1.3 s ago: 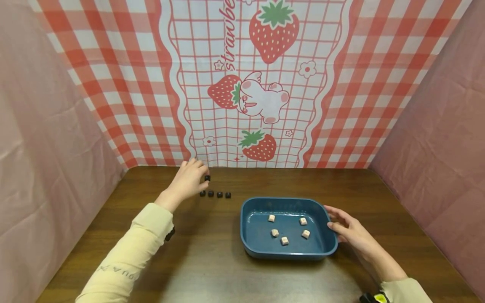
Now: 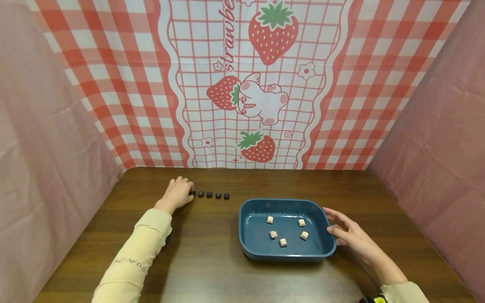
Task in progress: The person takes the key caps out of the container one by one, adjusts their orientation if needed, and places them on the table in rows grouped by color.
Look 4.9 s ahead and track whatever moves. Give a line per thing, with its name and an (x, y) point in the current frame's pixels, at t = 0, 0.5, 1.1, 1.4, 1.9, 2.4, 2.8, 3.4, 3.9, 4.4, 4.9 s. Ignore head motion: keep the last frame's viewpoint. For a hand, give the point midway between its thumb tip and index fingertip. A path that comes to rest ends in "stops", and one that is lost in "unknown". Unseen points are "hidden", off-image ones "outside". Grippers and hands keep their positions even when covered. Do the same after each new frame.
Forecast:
left hand: (199, 194) (199, 191) (202, 185) (207, 183) (221, 184) (242, 190) (261, 201) (282, 224) (289, 236) (287, 241) (286, 236)

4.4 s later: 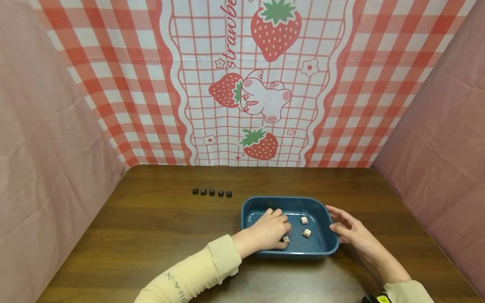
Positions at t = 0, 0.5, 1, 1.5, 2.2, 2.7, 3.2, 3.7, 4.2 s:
cream key cap: (286, 240) (285, 235) (277, 219) (259, 205) (233, 194) (228, 199) (229, 202) hidden hidden
left hand: (290, 239) (288, 234) (281, 221) (263, 206) (237, 196) (232, 200) (232, 202) (234, 199) (240, 193)

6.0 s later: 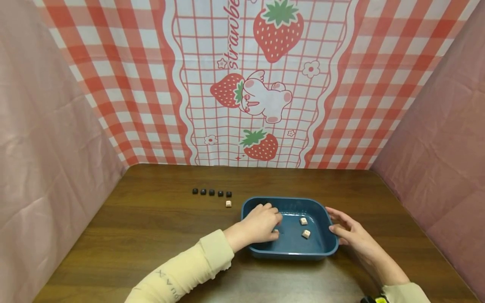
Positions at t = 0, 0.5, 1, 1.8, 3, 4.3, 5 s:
cream key cap: (276, 231) (276, 233) (276, 232) (260, 209) (222, 197) (221, 202) hidden
left hand: (281, 228) (281, 231) (280, 231) (265, 209) (228, 198) (227, 200) (242, 193)

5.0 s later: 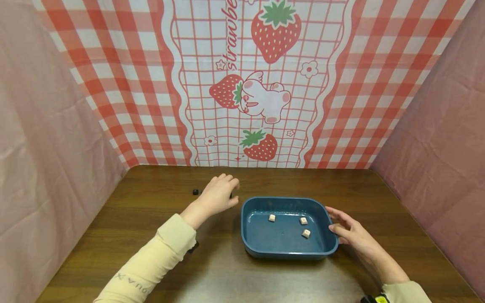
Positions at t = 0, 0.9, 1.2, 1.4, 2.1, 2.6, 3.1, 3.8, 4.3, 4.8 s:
cream key cap: (272, 218) (272, 218) (272, 218) (272, 218) (271, 221) (270, 224) (270, 218) (258, 205) (245, 199) (226, 195)
left hand: (242, 194) (272, 211) (277, 216) (278, 218) (276, 221) (274, 223) (273, 218) (262, 206) (248, 200) (231, 197)

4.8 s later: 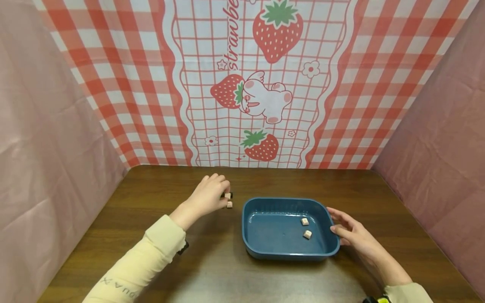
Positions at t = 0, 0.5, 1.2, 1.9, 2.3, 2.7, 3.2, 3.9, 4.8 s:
cream key cap: (227, 195) (217, 197) (212, 202) stops
left hand: (231, 197) (222, 199) (216, 203) (218, 200) (227, 199) (240, 201) (264, 209) (298, 223) (312, 233)

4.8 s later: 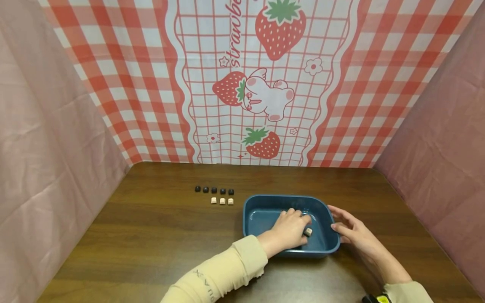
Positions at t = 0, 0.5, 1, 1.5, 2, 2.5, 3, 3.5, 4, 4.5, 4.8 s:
cream key cap: (308, 231) (307, 234) (304, 237) (302, 232) (292, 227) (283, 215) (265, 203) (246, 199) (225, 194) (211, 196) (206, 197)
left hand: (313, 231) (312, 237) (310, 239) (306, 235) (297, 230) (288, 218) (271, 205) (251, 201) (231, 195) (217, 197) (212, 197)

